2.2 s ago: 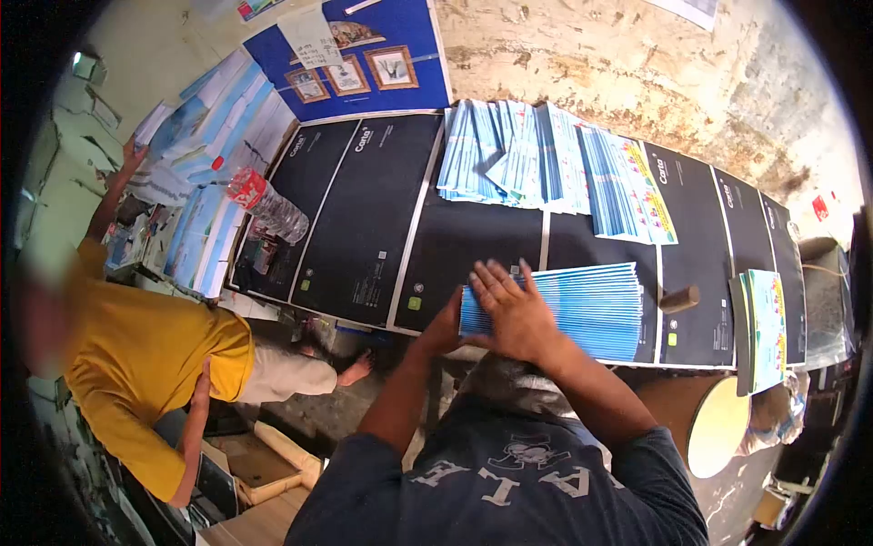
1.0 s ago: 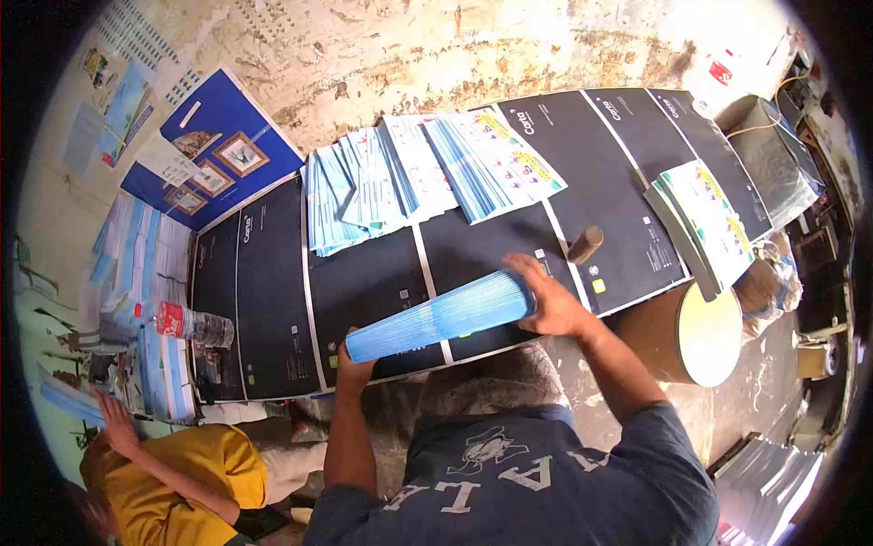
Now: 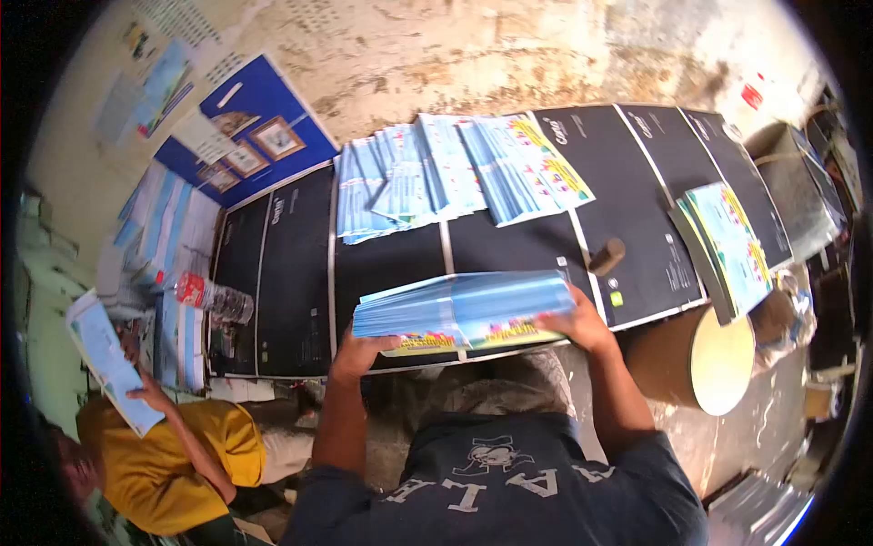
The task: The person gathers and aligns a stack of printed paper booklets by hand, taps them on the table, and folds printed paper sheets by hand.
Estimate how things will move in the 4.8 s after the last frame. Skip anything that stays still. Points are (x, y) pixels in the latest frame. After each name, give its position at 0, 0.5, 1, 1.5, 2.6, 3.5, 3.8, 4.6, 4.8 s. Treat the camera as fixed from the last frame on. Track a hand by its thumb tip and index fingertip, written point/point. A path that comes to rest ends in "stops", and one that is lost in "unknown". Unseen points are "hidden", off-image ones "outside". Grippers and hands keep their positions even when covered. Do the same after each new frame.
thick stack of blue printed booklets: (461, 311) (427, 327) (470, 322) (469, 338) (477, 328) (485, 316) (473, 313) (489, 370) (476, 386)
left hand: (397, 339)/(390, 312) (371, 341)/(371, 323) (423, 370)/(408, 336) (395, 353)/(392, 332) (420, 368)/(387, 297) (421, 343)/(412, 305) (409, 346)/(395, 309) (386, 382)/(407, 347) (342, 368)/(387, 368)
right hand: (538, 327)/(534, 286) (540, 328)/(523, 291) (548, 341)/(554, 297) (557, 327)/(554, 312) (559, 321)/(551, 301) (540, 328)/(542, 298) (540, 326)/(545, 305) (599, 398)/(568, 347) (608, 410)/(562, 368)

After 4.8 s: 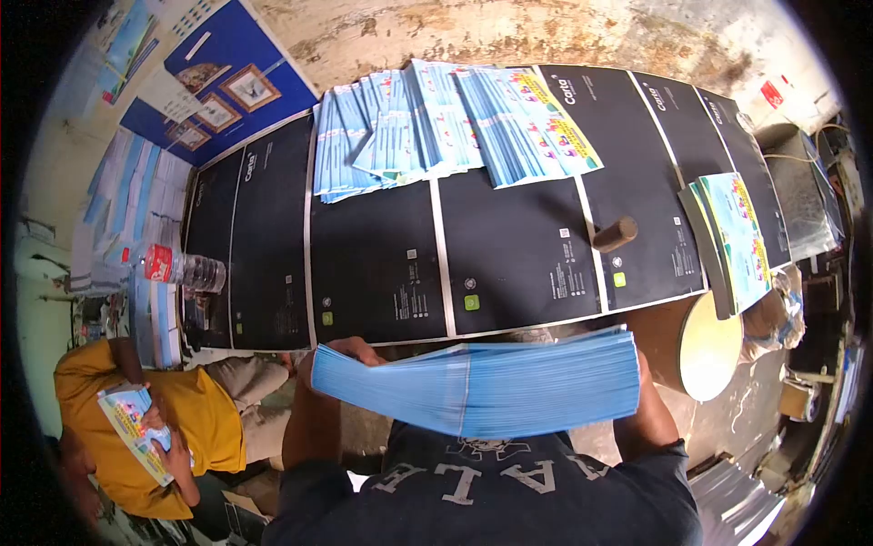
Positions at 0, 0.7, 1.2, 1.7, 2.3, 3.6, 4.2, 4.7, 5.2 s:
thick stack of blue printed booklets: (472, 384) (473, 287) (473, 295) (449, 274) (423, 283) (402, 248) (402, 267) (436, 287) (449, 275)
left hand: (319, 359)/(370, 357) (401, 307)/(383, 278) (399, 309)/(391, 298) (377, 228)/(371, 221) (392, 221)/(370, 203) (370, 204)/(356, 206) (340, 209)/(333, 214) (410, 288)/(393, 233) (460, 299)/(442, 255)
right hand: (612, 414)/(567, 365) (557, 303)/(569, 268) (566, 312)/(563, 284) (503, 341)/(513, 330) (342, 251)/(335, 200) (386, 305)/(376, 250) (425, 271)/(450, 232) (463, 290)/(475, 264) (495, 297)/(493, 258)

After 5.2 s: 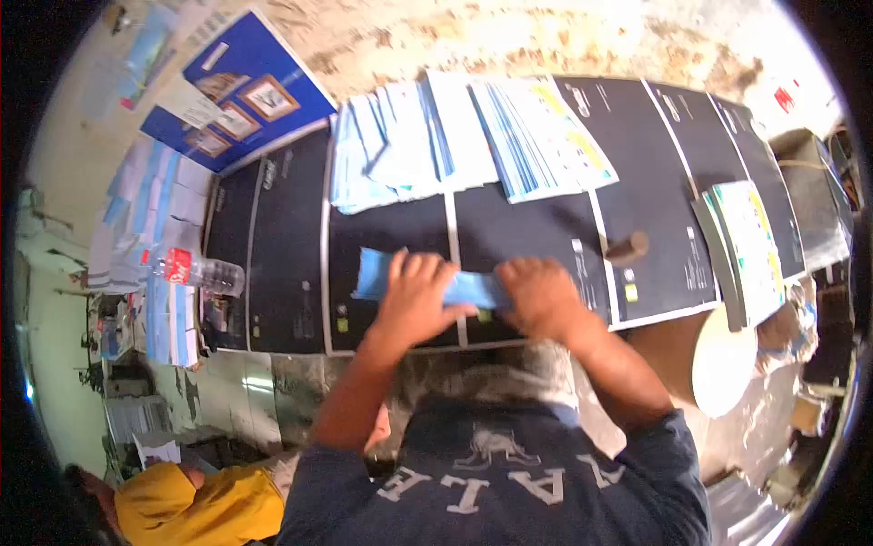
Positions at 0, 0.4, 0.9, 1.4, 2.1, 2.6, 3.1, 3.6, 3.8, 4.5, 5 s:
thick stack of blue printed booklets: (461, 287) (474, 288) (473, 293) (477, 294) (474, 297) (475, 295) (477, 292) (479, 291) stops
right hand: (506, 309)/(505, 270) (533, 315)/(541, 277) (529, 312)/(535, 284) (527, 333)/(553, 262) (554, 272)/(543, 276) (552, 256)/(553, 261) (547, 256)/(556, 269) (563, 277)/(551, 277) (558, 277)/(550, 274) (555, 265)/(554, 278) (563, 269)/(553, 280)

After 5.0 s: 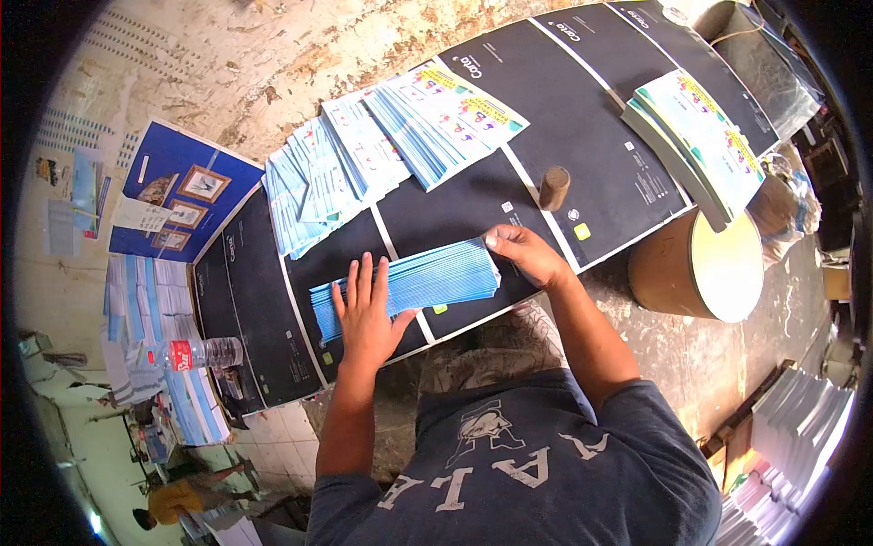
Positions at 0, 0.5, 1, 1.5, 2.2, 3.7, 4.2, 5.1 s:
right hand: (484, 238)/(482, 251) (485, 248)/(478, 252) (497, 244)/(497, 235) (508, 275)/(504, 246) (482, 322)/(498, 257) (488, 326)/(500, 265) (486, 330)/(501, 269) (476, 311)/(495, 248)

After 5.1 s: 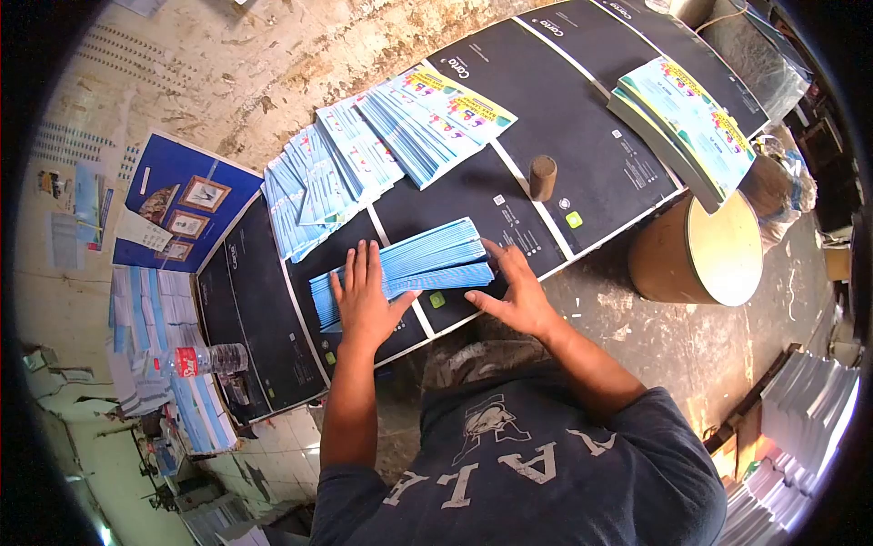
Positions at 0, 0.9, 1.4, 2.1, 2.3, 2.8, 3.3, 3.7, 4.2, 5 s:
right hand: (471, 299)/(486, 237) (473, 298)/(485, 238) (473, 297)/(487, 234) (474, 299)/(486, 238) (473, 299)/(485, 238) (474, 300)/(487, 240) (479, 292)/(488, 244) (485, 278)/(491, 246) (482, 262)/(484, 237) (477, 263)/(485, 257)

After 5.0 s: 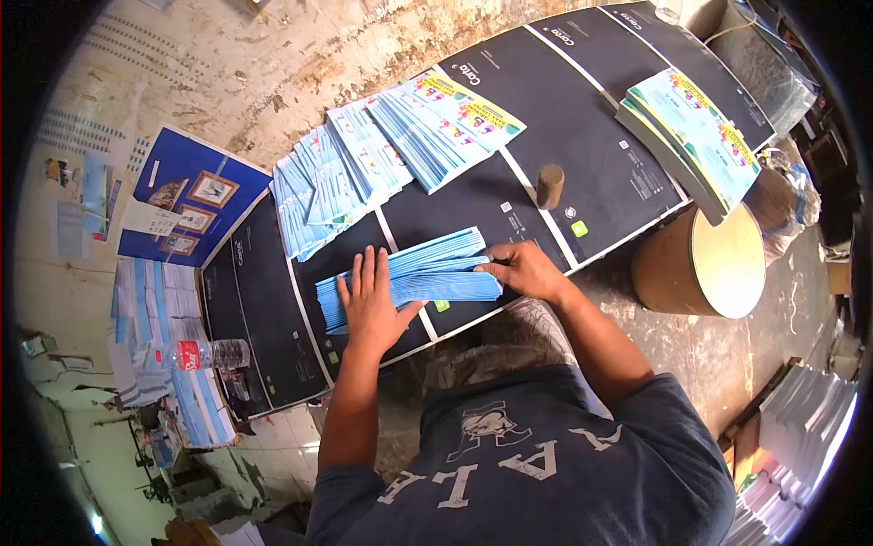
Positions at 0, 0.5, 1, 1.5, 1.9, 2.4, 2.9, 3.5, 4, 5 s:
thick stack of blue printed booklets: (411, 277) (412, 240) (448, 126) (440, 110) (414, 96) (445, 114) stops
thin bunch of colorful printed sheets: hidden (684, 174) (726, 229) (719, 214) (687, 266) (364, 320) (301, 325) (300, 341) stops
light blue printed sheet with green edge: hidden hidden hidden hidden hidden hidden hidden (397, 314) (407, 285) (374, 300)
left hand: (420, 302)/(379, 251) (410, 256)/(386, 249) (441, 112)/(424, 128) (480, 185)/(475, 139) (468, 156)/(439, 101) (339, 311)/(344, 299) (269, 327)/(275, 324) (356, 317)/(385, 308) (395, 317)/(391, 294) (344, 297)/(325, 270)
right hand: (483, 268)/(490, 263) (791, 262)/(786, 241) (795, 311)/(788, 284) (795, 284)/(783, 264) (776, 283)/(773, 266) (394, 234)/(401, 234) (428, 274)/(435, 259) (418, 272)/(421, 272) (423, 259)/(428, 249) (403, 323)/(398, 299)

